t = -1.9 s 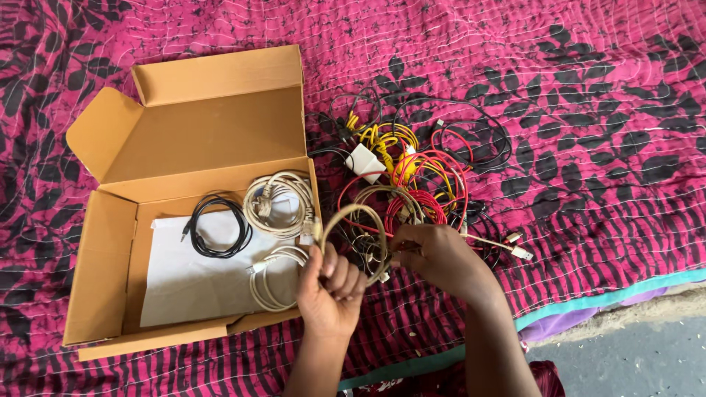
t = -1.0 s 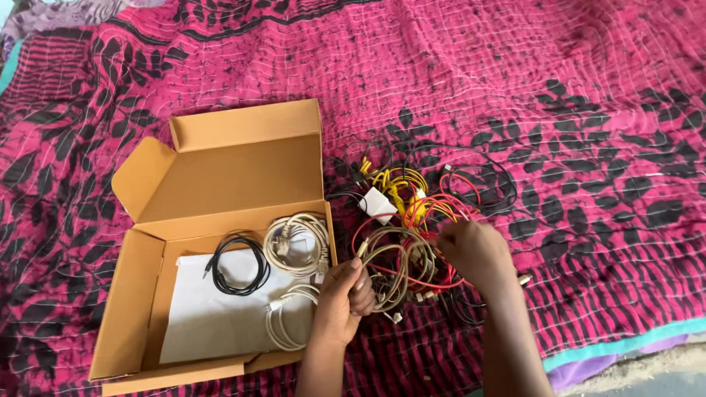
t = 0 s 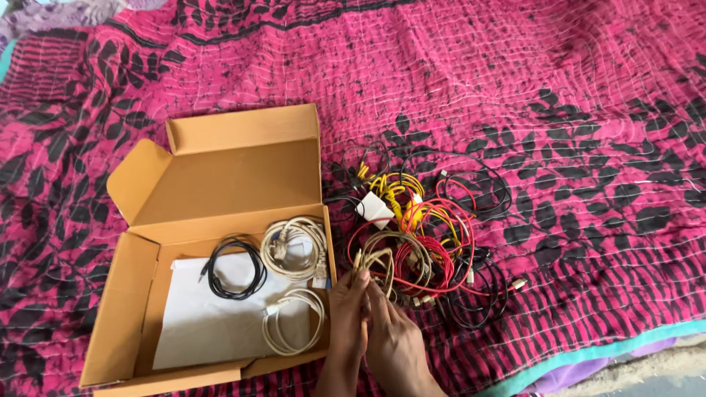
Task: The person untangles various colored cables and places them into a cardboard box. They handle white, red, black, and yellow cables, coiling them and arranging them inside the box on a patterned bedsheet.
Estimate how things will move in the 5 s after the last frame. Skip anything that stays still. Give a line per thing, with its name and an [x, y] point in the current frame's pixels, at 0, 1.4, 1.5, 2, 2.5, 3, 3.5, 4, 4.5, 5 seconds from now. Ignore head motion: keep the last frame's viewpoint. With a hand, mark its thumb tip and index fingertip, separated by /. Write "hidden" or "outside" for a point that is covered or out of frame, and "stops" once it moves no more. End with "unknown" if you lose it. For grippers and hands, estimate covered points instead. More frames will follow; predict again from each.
cream USB cable: [375, 276] [411, 293] [411, 296] [401, 300] [393, 284] [346, 250] [396, 267] [385, 267] [390, 269] [376, 263]
left hand: [360, 270]/[366, 285] [387, 273]/[394, 301] [391, 276]/[394, 301] [382, 271]/[387, 298] [359, 272]/[373, 289] [312, 282]/[332, 284] [360, 270]/[377, 282] [345, 273]/[364, 281] [351, 274]/[370, 285] [337, 270]/[356, 280]
right hand: [371, 312]/[372, 275] [422, 252]/[417, 268] [418, 257]/[412, 272] [394, 271]/[399, 280] [416, 258]/[404, 261] [370, 311]/[358, 303] [418, 263]/[409, 248] [407, 267]/[396, 259] [402, 267]/[408, 253] [440, 244]/[429, 248]

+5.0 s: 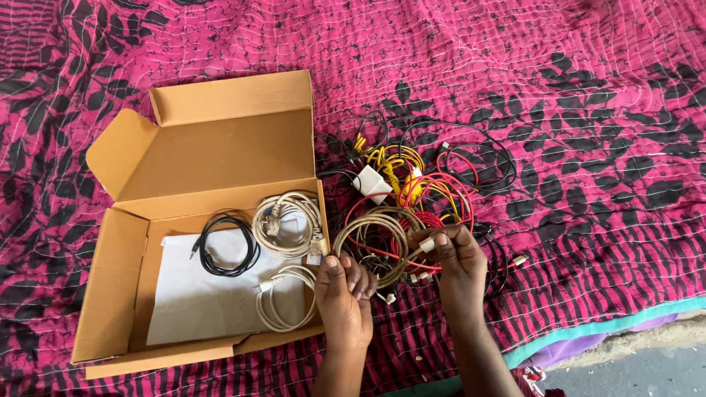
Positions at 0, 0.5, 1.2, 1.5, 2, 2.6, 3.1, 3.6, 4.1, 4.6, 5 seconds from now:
cream USB cable: [372, 251] [386, 252] [420, 265] [409, 265] [376, 253] [298, 247] [286, 294] [292, 298] stops
left hand: [330, 259]/[351, 269] [343, 258]/[362, 253] [420, 310]/[431, 292] [406, 309]/[409, 300] [349, 256]/[340, 238] [267, 261]/[263, 239] [258, 285]/[261, 272] [257, 298]/[253, 298] [262, 296]/[253, 298] [266, 286]/[244, 280] [304, 268]/[281, 250]
right hand: [440, 232]/[428, 236] [424, 238]/[406, 236] [431, 239]/[424, 243] [421, 241]/[412, 244] [402, 259]/[396, 250] [403, 252]/[403, 229] [405, 251]/[403, 229] [404, 251]/[403, 230] [408, 249]/[406, 228] [434, 236]/[436, 217] [402, 273]/[400, 267]

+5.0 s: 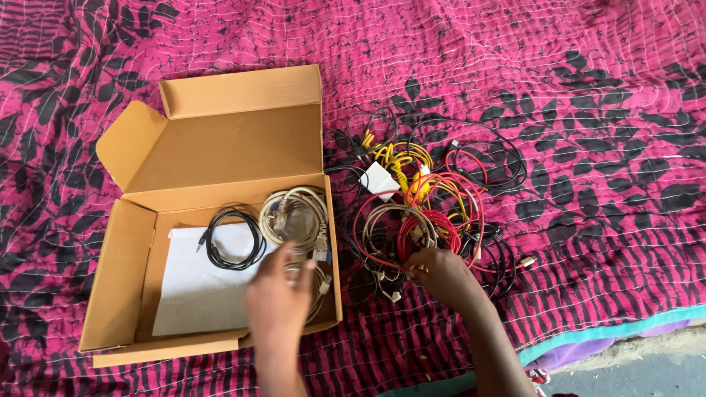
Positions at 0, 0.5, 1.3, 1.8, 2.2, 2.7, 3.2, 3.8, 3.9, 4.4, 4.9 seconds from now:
coiled red wire: [429, 235] [429, 239] [470, 223] [453, 266] [453, 254] [440, 258] [271, 233] [216, 294] [205, 286] [199, 263] [155, 289]
beige cable: [397, 234] [397, 234] [397, 234] [416, 262] [392, 266] stops
left hand: [312, 262]/[290, 244] [407, 291]/[400, 257] [412, 277]/[398, 248] [443, 286]/[433, 253] [416, 273]/[389, 243] [421, 279]/[421, 264] [261, 263]/[257, 247] [190, 302]/[187, 297] [179, 296]/[177, 290] [183, 286]/[182, 277] [141, 308]/[137, 315]
right hand: [410, 269]/[407, 263] [450, 237]/[458, 225] [502, 214]/[505, 209] [492, 254]/[493, 248] [496, 233]/[494, 220] [480, 233]/[471, 213] [470, 234]/[486, 196] [467, 235]/[485, 197] stops

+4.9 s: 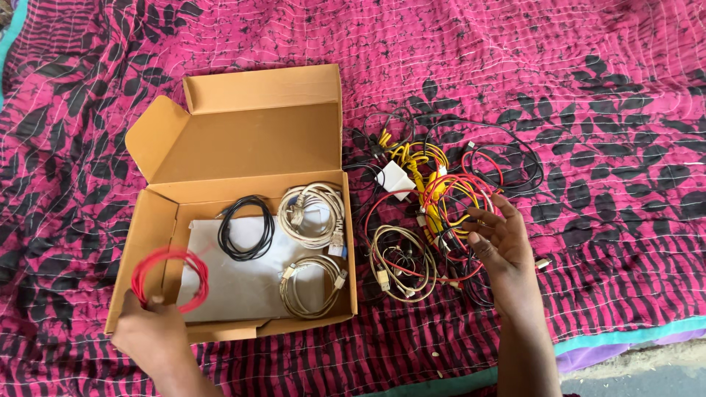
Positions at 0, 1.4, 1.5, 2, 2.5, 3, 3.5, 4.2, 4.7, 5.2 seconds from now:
coiled red wire: [171, 281] [197, 299] stops
beige cable: [404, 262] [404, 262] [404, 262] [408, 257] [391, 248] [400, 261] [421, 276] [393, 288] [386, 287] [404, 305]
long red charging cable: [451, 213] [451, 213] [451, 213] [481, 220] [535, 233] [481, 221] [465, 228] [513, 228] [575, 245] [452, 228]
left hand: [156, 300]/[153, 306] [427, 302]/[417, 280] [419, 302]/[414, 283] [418, 300]/[416, 283] [399, 288]/[401, 284] [400, 284]/[402, 288] [406, 294]/[407, 297] [389, 282]/[400, 278] [327, 272]/[329, 262] [336, 280]/[350, 275]
right hand: [473, 235]/[493, 198] [483, 228]/[489, 211] [481, 227]/[506, 204] [508, 209]/[509, 205] outside/[698, 279] [446, 247]/[449, 214] [462, 262]/[460, 212] [637, 281]/[615, 276] outside/[699, 300] [556, 244]/[601, 208]

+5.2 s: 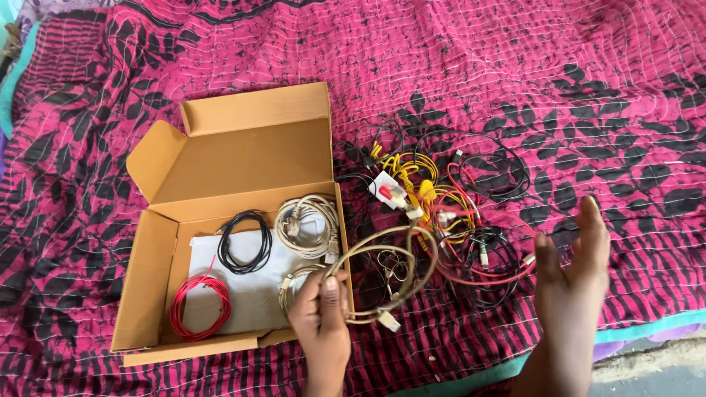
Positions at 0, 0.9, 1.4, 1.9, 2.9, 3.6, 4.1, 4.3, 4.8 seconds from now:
beige cable: [384, 273] [447, 263] [427, 269] [422, 272] [435, 290] [427, 301] [427, 304] [428, 307] [419, 312]
left hand: [333, 279]/[347, 275] [380, 276]/[380, 250] [378, 284]/[402, 285] [357, 278]/[391, 280] [390, 280]/[412, 301] [374, 272]/[397, 304] [383, 270]/[400, 313] [394, 275]/[406, 325] [399, 296]/[401, 339]
right hand: [539, 237]/[578, 201] [507, 247]/[500, 223] [484, 242]/[470, 227] [485, 233]/[478, 224] [470, 246]/[459, 243] [472, 250]/[459, 259] [459, 252]/[438, 252] [430, 264]/[429, 277] [423, 309]/[397, 278]

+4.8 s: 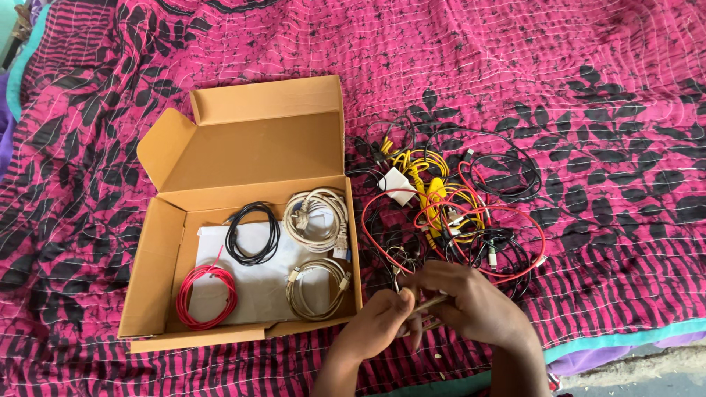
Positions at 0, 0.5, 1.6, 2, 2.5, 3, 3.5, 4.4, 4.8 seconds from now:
beige cable: [428, 312] [433, 317] [419, 280] [417, 281] [410, 270] [339, 250] [316, 285] [320, 286] [323, 288]
left hand: [408, 295]/[408, 339] [406, 280]/[410, 309] [368, 265]/[373, 297] [371, 263]/[380, 289] [366, 255]/[384, 254] [289, 265]/[280, 246] [282, 278]/[265, 271] [295, 288]/[283, 287] [311, 274]/[288, 266]
right hand: [432, 309]/[406, 278] [432, 294]/[421, 275] [460, 253]/[453, 260] [439, 244]/[431, 252] [450, 237]/[431, 247] [367, 225]/[357, 235] [317, 251]/[317, 256] [383, 266]/[361, 242] [471, 236]/[471, 229]

